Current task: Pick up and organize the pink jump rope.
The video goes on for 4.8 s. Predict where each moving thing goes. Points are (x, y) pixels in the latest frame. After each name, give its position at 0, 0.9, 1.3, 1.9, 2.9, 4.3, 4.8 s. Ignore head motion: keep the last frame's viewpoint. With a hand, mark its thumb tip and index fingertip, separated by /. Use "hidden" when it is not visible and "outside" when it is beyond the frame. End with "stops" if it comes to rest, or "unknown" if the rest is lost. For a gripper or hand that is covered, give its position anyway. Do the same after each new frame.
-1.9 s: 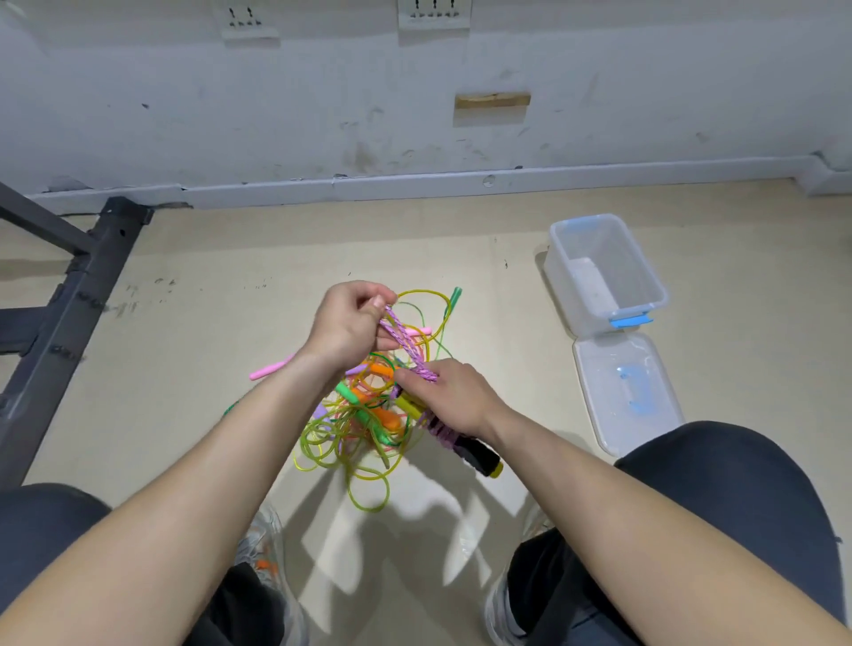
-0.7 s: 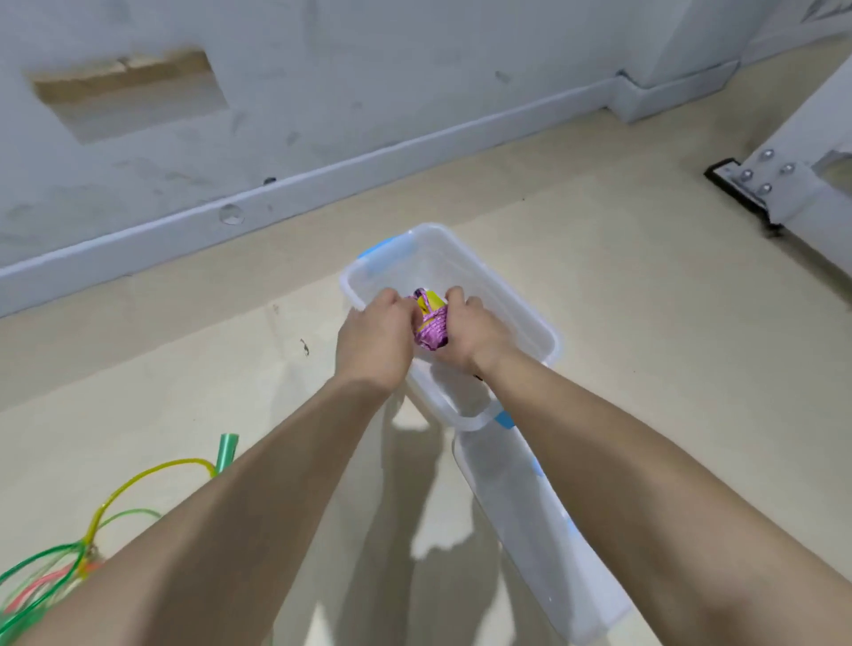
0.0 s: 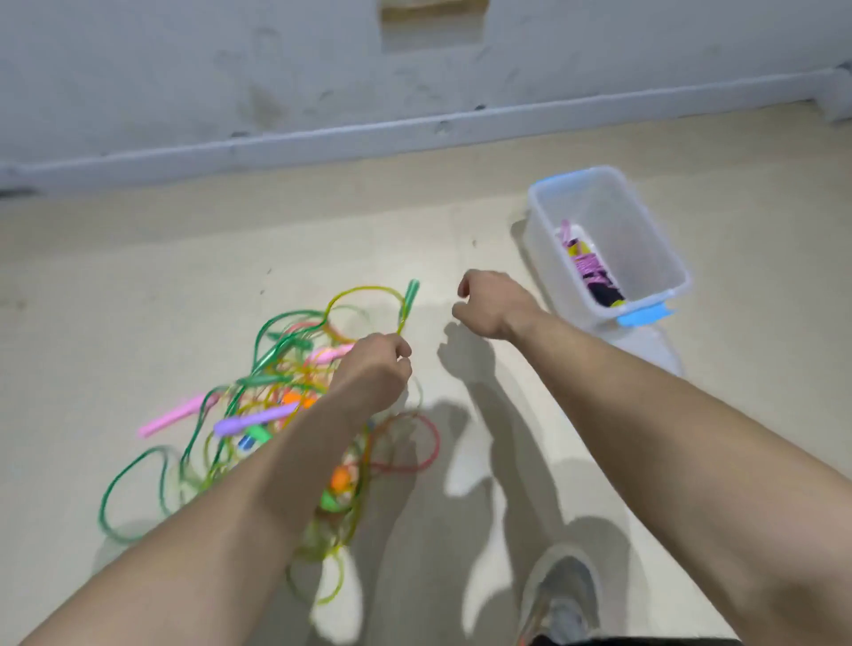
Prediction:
pink jump rope: (319, 362) (346, 352) (255, 325) (70, 320) outside (101, 359) (140, 346)
left hand: (401, 362)/(407, 357) (333, 364)/(326, 351) (273, 336)/(277, 345) outside outside (90, 276)/(95, 317) (147, 375)/(128, 368)
right hand: (463, 306)/(462, 296) (387, 343)/(387, 332) (269, 414)/(268, 404) (328, 411)/(344, 431) (254, 506)/(261, 513) (356, 402)/(331, 363) (330, 431)/(309, 434)

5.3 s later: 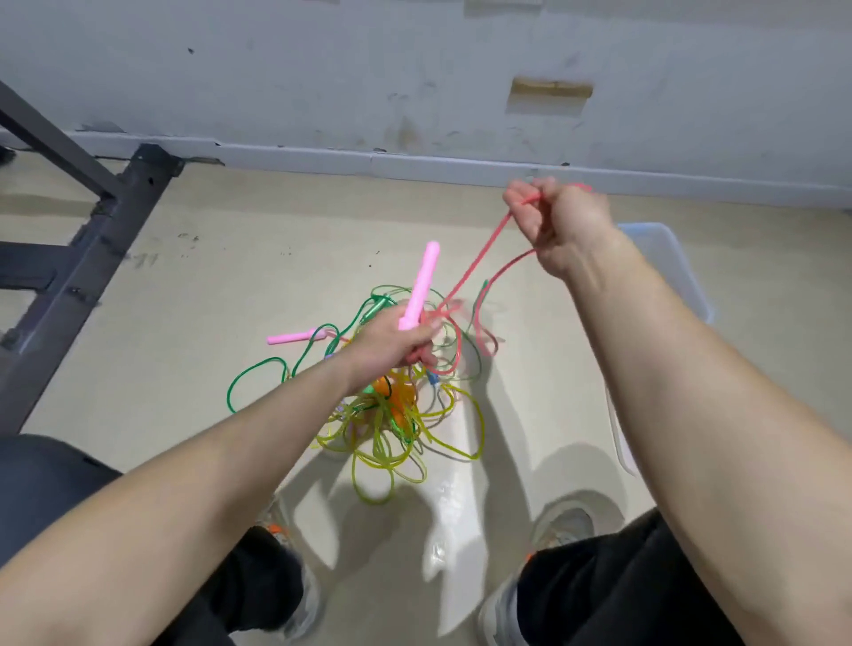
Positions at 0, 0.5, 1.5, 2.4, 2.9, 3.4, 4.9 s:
pink jump rope: (433, 300) (427, 188) (411, 214) (478, 367) (432, 344) (448, 314) (410, 389)
left hand: (438, 322)/(427, 334) (445, 138)/(442, 150) (426, 169)/(427, 191) (492, 367)/(509, 365) (443, 317)/(456, 334) (445, 316)/(448, 336) (424, 324)/(439, 334)
right hand: (543, 189)/(536, 189) (405, 374)/(397, 374) (413, 341)/(399, 348) (531, 233)/(521, 260) (467, 366)/(445, 310) (455, 316)/(452, 324) (406, 382)/(396, 426)

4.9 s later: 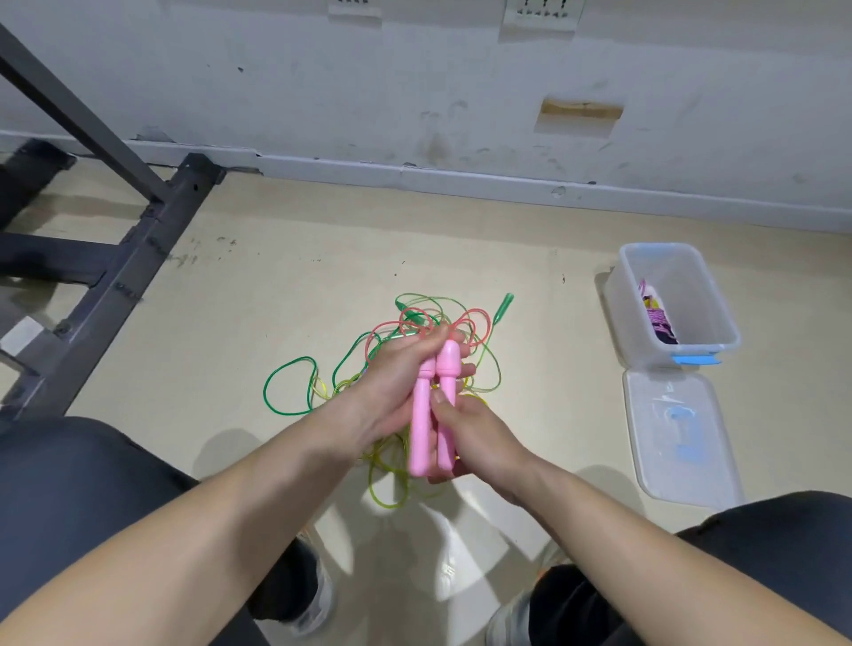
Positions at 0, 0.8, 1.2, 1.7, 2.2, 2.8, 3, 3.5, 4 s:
pink jump rope: (434, 393) (404, 408) (435, 438) (387, 418) (413, 397) (422, 385) (422, 380) (432, 401) (437, 351)
left hand: (450, 331)/(464, 342) (439, 353)/(455, 401) (468, 393)/(488, 409) (423, 375)/(416, 382) (404, 341)/(407, 348) (404, 335)/(414, 331) (410, 333)/(419, 329) (434, 355)/(423, 373) (396, 305)/(404, 332)
right hand: (431, 385)/(419, 428) (472, 348)/(473, 369) (486, 349)/(491, 341) (456, 390)/(450, 388) (420, 407)/(421, 397) (413, 429)/(425, 400) (419, 431)/(431, 402) (427, 445)/(444, 411) (424, 390)/(415, 429)

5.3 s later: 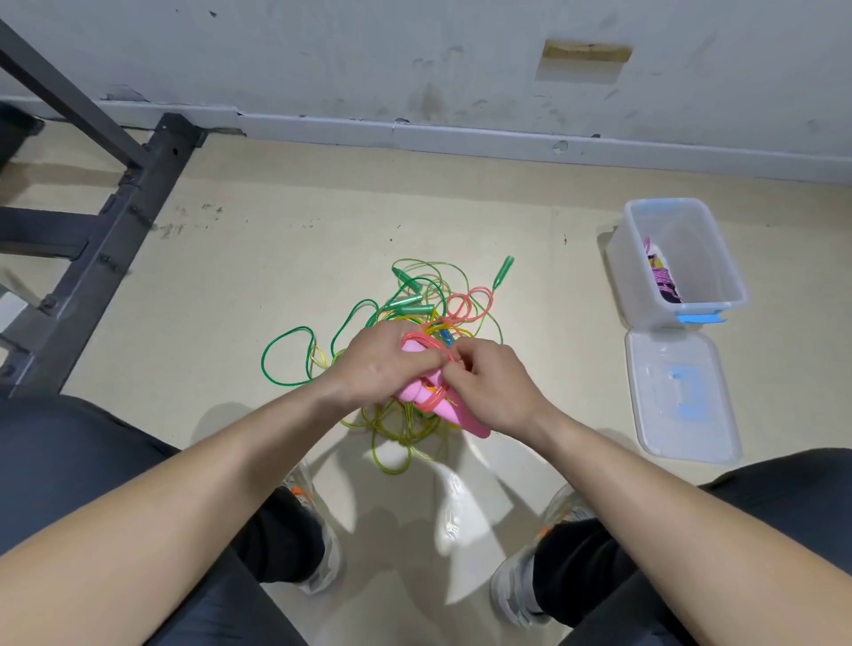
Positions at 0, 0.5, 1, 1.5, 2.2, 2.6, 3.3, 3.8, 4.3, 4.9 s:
pink jump rope: (433, 386) (429, 401) (435, 404) (435, 403) (429, 402) (429, 398) (433, 392) (425, 388) (411, 367) (399, 307)
left hand: (445, 353)/(431, 361) (443, 383)/(438, 392) (437, 388)/(442, 386) (439, 385)/(448, 384) (442, 389)/(449, 390) (446, 386)/(449, 388) (446, 367)/(435, 359) (434, 366)/(426, 350) (423, 346)/(416, 330) (394, 281)/(388, 271)
right hand: (447, 366)/(456, 380) (450, 379)/(451, 378) (454, 375)/(444, 373) (453, 375)/(444, 373) (428, 394)/(442, 381) (422, 384)/(455, 376) (437, 379)/(448, 397) (442, 370)/(458, 394) (437, 339)/(459, 378) (470, 298)/(455, 324)

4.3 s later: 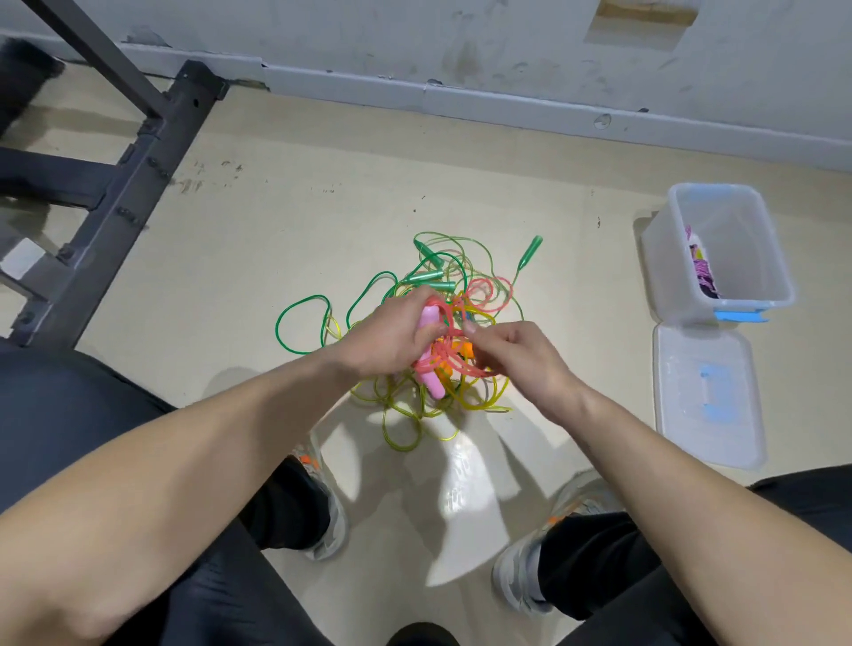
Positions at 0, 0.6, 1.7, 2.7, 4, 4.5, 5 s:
pink jump rope: (434, 346) (427, 281) (396, 252) (392, 245) (364, 261) (443, 322) (453, 304)
left hand: (447, 325)/(441, 307) (422, 253)/(415, 242) (370, 197)/(358, 189) (385, 206)/(378, 196) (354, 211)/(348, 219) (449, 276)/(441, 259) (445, 246)/(446, 262)
right hand: (465, 319)/(486, 362) (506, 276)/(487, 304) (527, 293)/(468, 281) (504, 342)/(526, 306) (516, 336)/(538, 362) (459, 297)/(476, 317) (454, 303)/(478, 322)

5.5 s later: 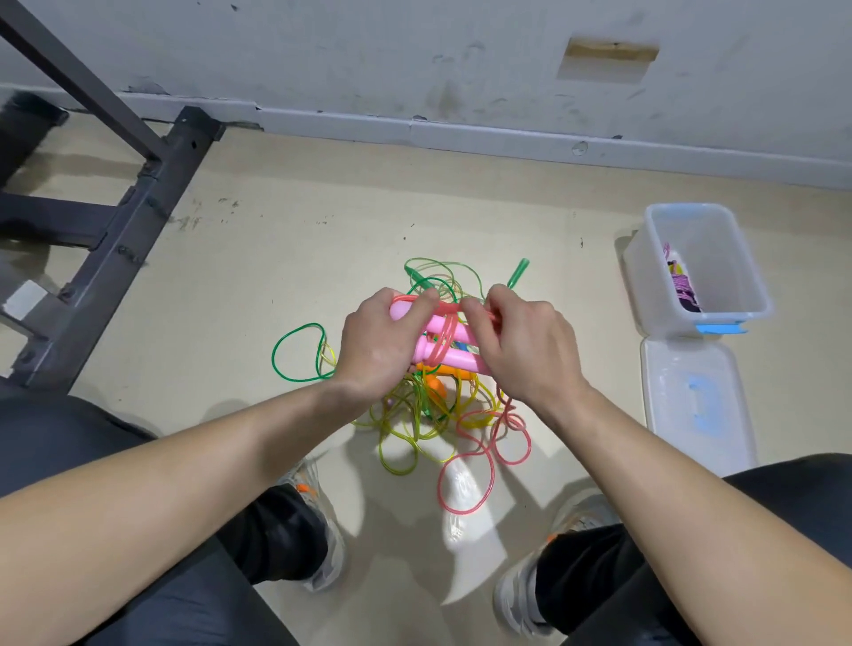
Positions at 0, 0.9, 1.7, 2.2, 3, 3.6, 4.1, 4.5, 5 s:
pink jump rope: (442, 340) (476, 351) (459, 348) (446, 305) (455, 314) (462, 359) (464, 362) (470, 383) (476, 317)
left hand: (429, 284)/(422, 315) (460, 290)/(461, 312) (446, 287)/(442, 303) (409, 263)/(418, 282) (432, 261)/(427, 274) (470, 312)/(454, 337) (477, 360)/(480, 345) (480, 370)/(484, 355) (467, 301)/(480, 295)
right hand: (465, 296)/(496, 322) (484, 290)/(488, 330) (456, 346)/(477, 339) (459, 336)/(438, 353) (458, 347)/(474, 305) (451, 387)/(510, 363) (449, 403)/(508, 373) (484, 395)/(499, 385) (478, 338)/(470, 351)

